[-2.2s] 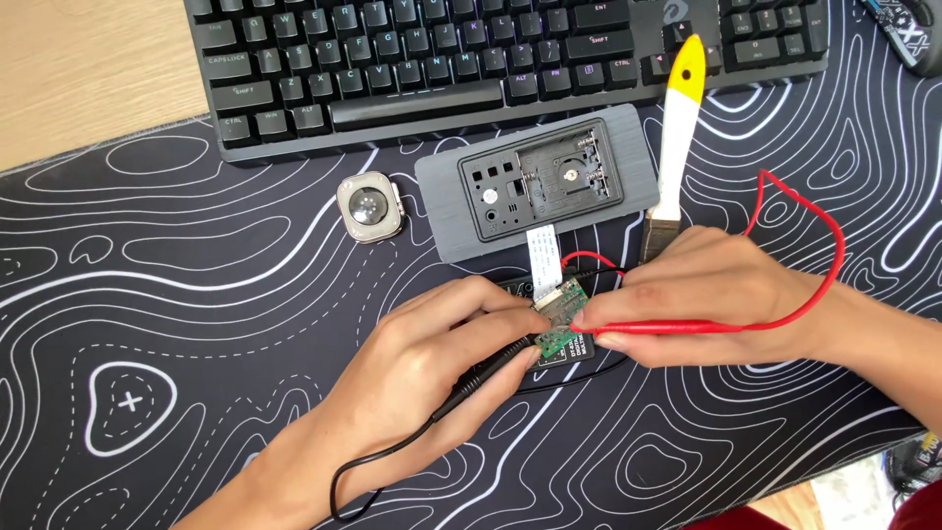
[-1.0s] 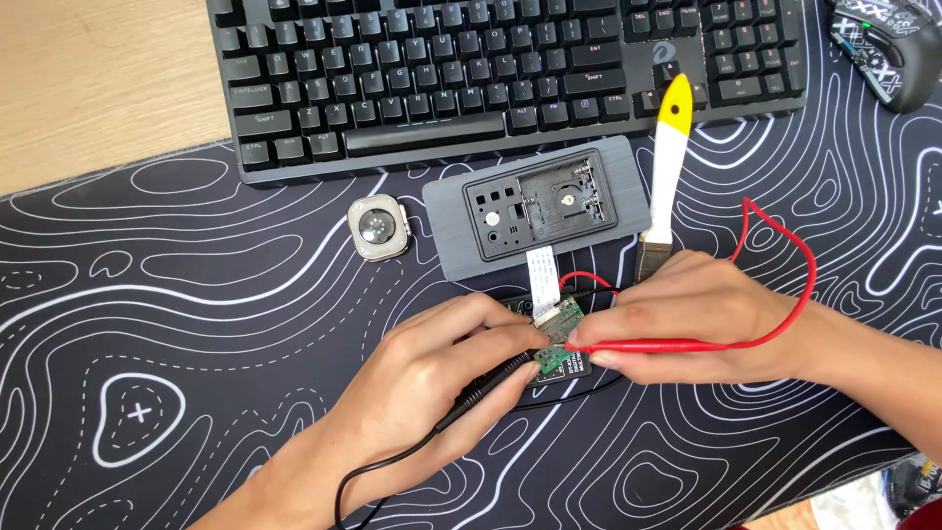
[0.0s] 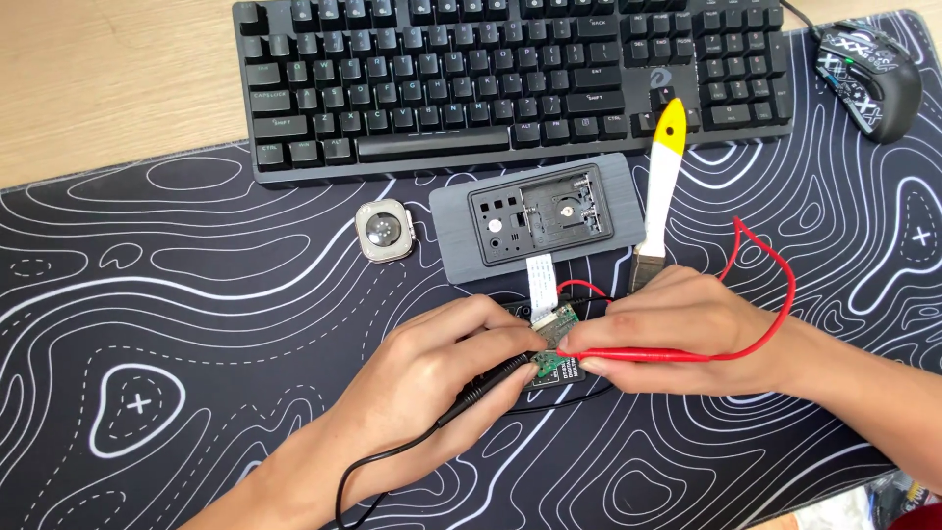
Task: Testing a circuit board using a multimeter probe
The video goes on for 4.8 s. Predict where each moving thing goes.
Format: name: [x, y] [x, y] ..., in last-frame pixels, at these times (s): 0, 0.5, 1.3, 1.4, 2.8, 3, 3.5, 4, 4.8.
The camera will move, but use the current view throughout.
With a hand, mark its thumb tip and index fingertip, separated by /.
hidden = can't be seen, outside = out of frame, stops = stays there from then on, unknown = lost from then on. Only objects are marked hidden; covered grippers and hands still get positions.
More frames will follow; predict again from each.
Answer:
red multimeter probe: [627, 353] [627, 351] [645, 346] [641, 348] [656, 341] [656, 340] [661, 339] [653, 341] [661, 363]
black multimeter probe: [483, 389] [482, 385] [472, 390] [472, 391] [470, 405] stops
right hand: [592, 368]/[564, 341] [588, 367]/[561, 337] [598, 356]/[573, 338] [595, 354]/[573, 337] [596, 355]/[582, 342] [601, 356]/[584, 340] [605, 359]/[588, 344] [604, 358]/[585, 342] [610, 369]/[580, 340]

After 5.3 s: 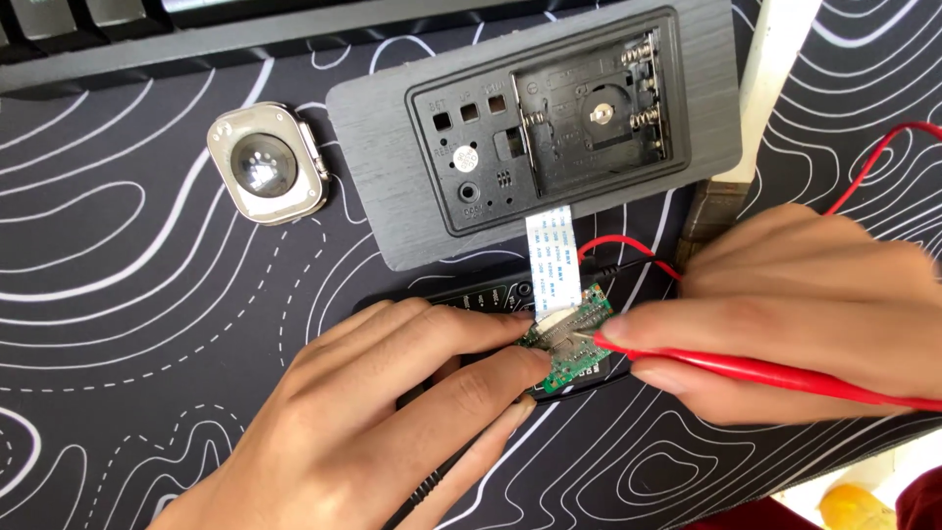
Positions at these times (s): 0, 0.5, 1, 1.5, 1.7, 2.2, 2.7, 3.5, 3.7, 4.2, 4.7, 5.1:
right hand: [641, 358]/[605, 321] [629, 351]/[601, 320] [634, 358]/[598, 326] [621, 360]/[588, 329] [631, 358]/[592, 323] [633, 356]/[596, 320] [634, 354]/[599, 322] [647, 374]/[610, 348] [646, 375]/[601, 329] [650, 358]/[640, 369] [642, 355]/[622, 363] [641, 356]/[615, 352]

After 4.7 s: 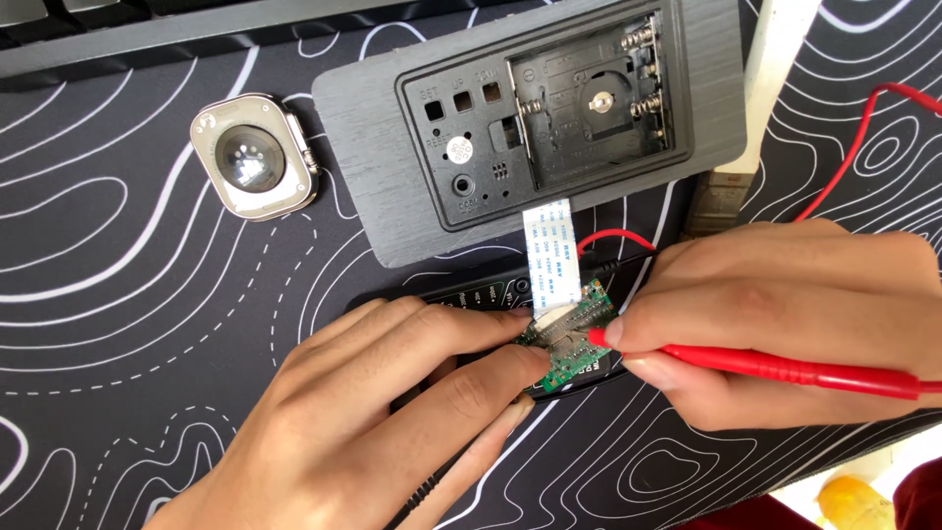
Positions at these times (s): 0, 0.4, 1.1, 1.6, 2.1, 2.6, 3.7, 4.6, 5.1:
red multimeter probe: [751, 364] [747, 365] [744, 369] [759, 360] [771, 365] [755, 373] [752, 379] [757, 394] [758, 396]
right hand: [642, 350]/[623, 358] [642, 351]/[616, 347] [634, 344]/[617, 353] [651, 324]/[624, 345] [649, 323]/[636, 351] [636, 334]/[626, 358] [629, 335]/[620, 367] [629, 332]/[622, 372] [625, 344]/[618, 368]

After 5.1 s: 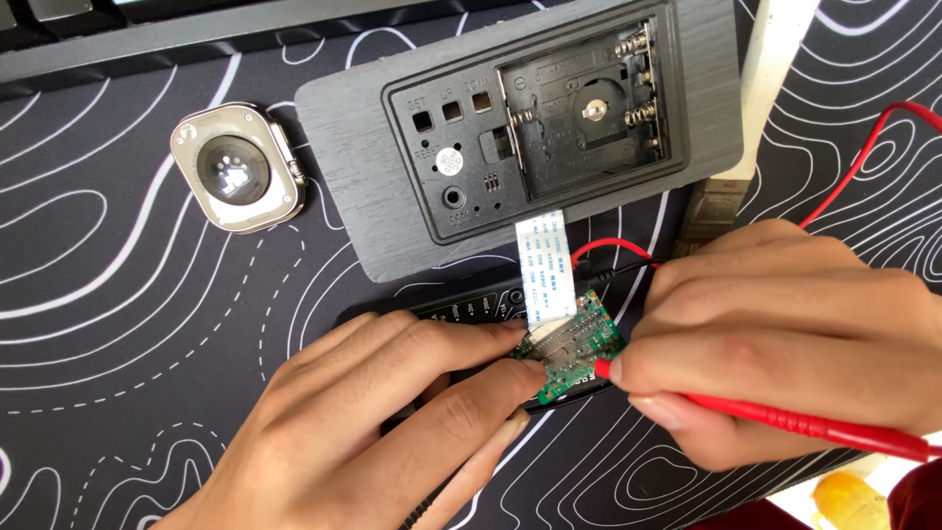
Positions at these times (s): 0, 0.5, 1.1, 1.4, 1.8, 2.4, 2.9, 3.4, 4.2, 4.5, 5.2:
red multimeter probe: [760, 414] [757, 408] [743, 407] [745, 412] [734, 416] [749, 415] [741, 433] [743, 432] [741, 431] [735, 438] [743, 436]
right hand: [624, 359]/[617, 384] [623, 370]/[615, 382] [610, 383]/[601, 375] [609, 391]/[605, 384] [606, 398]/[598, 381] [618, 406]/[604, 384] [612, 415]/[602, 387] [609, 414]/[602, 394] [607, 406]/[602, 392] [613, 414]/[600, 399] [614, 411]/[603, 394]

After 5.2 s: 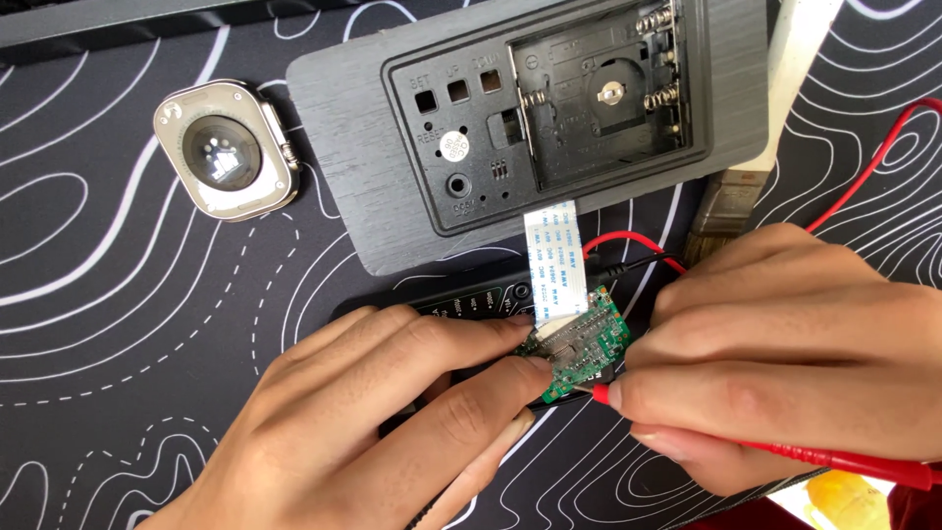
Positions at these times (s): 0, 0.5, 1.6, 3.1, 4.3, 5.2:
red multimeter probe: [762, 445] [778, 419] [766, 399] [782, 391] [781, 380] [753, 348]
black multimeter probe: [434, 502] [433, 505] [442, 502] [449, 499] [451, 499] [458, 496]
small green circuit board: [577, 344] [581, 348] [578, 350] [581, 346] [581, 347] [602, 396]
left hand: [538, 402]/[543, 369] [537, 398]/[538, 372] [552, 405]/[546, 363] [552, 399]/[550, 365] [559, 397]/[553, 362] [556, 463]/[595, 392]
right hand: [624, 416]/[612, 397] [642, 390]/[626, 376] [616, 389]/[607, 354] [627, 376]/[610, 343] [628, 366]/[615, 349] [649, 359]/[620, 335]

